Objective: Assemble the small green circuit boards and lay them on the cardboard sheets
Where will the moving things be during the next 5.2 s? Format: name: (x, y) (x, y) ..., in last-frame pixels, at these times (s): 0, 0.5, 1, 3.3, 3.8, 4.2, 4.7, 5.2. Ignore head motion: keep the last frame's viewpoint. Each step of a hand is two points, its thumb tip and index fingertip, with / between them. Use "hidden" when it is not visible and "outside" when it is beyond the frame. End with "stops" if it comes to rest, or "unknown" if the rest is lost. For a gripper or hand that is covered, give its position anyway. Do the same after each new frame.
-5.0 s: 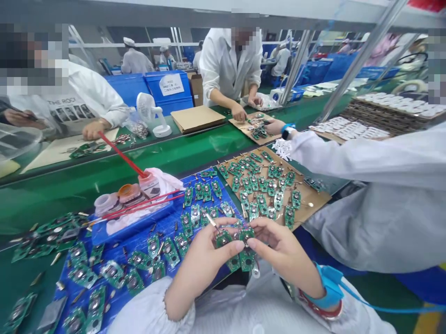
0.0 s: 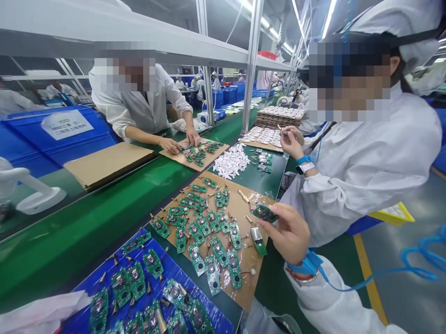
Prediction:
small green circuit board: (265, 213) (260, 211) (244, 187) (249, 197) (249, 197) (249, 197) hidden hidden
small green circuit board: hidden hidden hidden (271, 218) (275, 213) (257, 211) hidden hidden
small green circuit board: hidden hidden hidden hidden hidden hidden (214, 216) (223, 202)
right hand: (261, 220)/(268, 209) (252, 215)/(261, 200) (236, 190)/(240, 185) (271, 220)/(270, 208) (273, 216)/(271, 204) (256, 214)/(257, 212) (219, 216)/(224, 217) (224, 210)/(224, 199)

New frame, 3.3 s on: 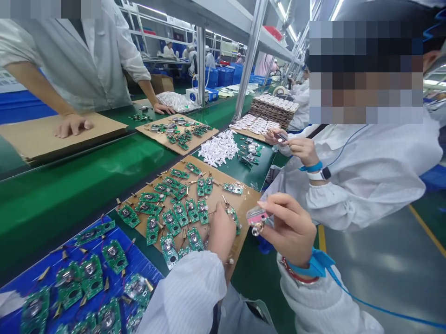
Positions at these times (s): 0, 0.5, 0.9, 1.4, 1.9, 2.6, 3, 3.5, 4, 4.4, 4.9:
small green circuit board: (256, 216) (261, 211) (240, 203) hidden hidden hidden hidden hidden hidden hidden hidden
small green circuit board: hidden hidden hidden (194, 206) (204, 193) (204, 205) (203, 206) (181, 127) hidden hidden hidden
small green circuit board: hidden hidden hidden hidden hidden (179, 203) (174, 198) (132, 199) (140, 158) (151, 155) hidden
right hand: (255, 218)/(257, 205) (259, 214)/(258, 200) (239, 206)/(240, 203) (199, 206)/(205, 207) (203, 202)/(204, 190) (205, 213)/(208, 199) (209, 217)/(214, 205) (179, 130)/(183, 127) unknown

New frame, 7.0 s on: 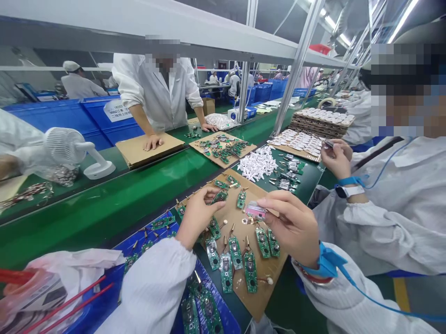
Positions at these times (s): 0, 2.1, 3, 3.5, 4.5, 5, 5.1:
small green circuit board: (219, 197) (212, 156) hidden hidden hidden hidden hidden
small green circuit board: hidden (233, 178) (240, 173) (258, 198) (232, 154) hidden hidden
small green circuit board: hidden (224, 183) (222, 182) (216, 189) (198, 189) (200, 209) (208, 217)
left hand: (223, 202)/(219, 194) (221, 156)/(217, 156) (224, 181)/(219, 179) (218, 192)/(210, 185) (195, 197)/(191, 177) (200, 222)/(172, 223) unknown
right hand: (264, 210)/(256, 205) (245, 203)/(246, 204) (238, 176)/(236, 174) (260, 203)/(257, 192) (228, 154)/(231, 153) (212, 225)/(199, 205) (214, 235)/(202, 217)

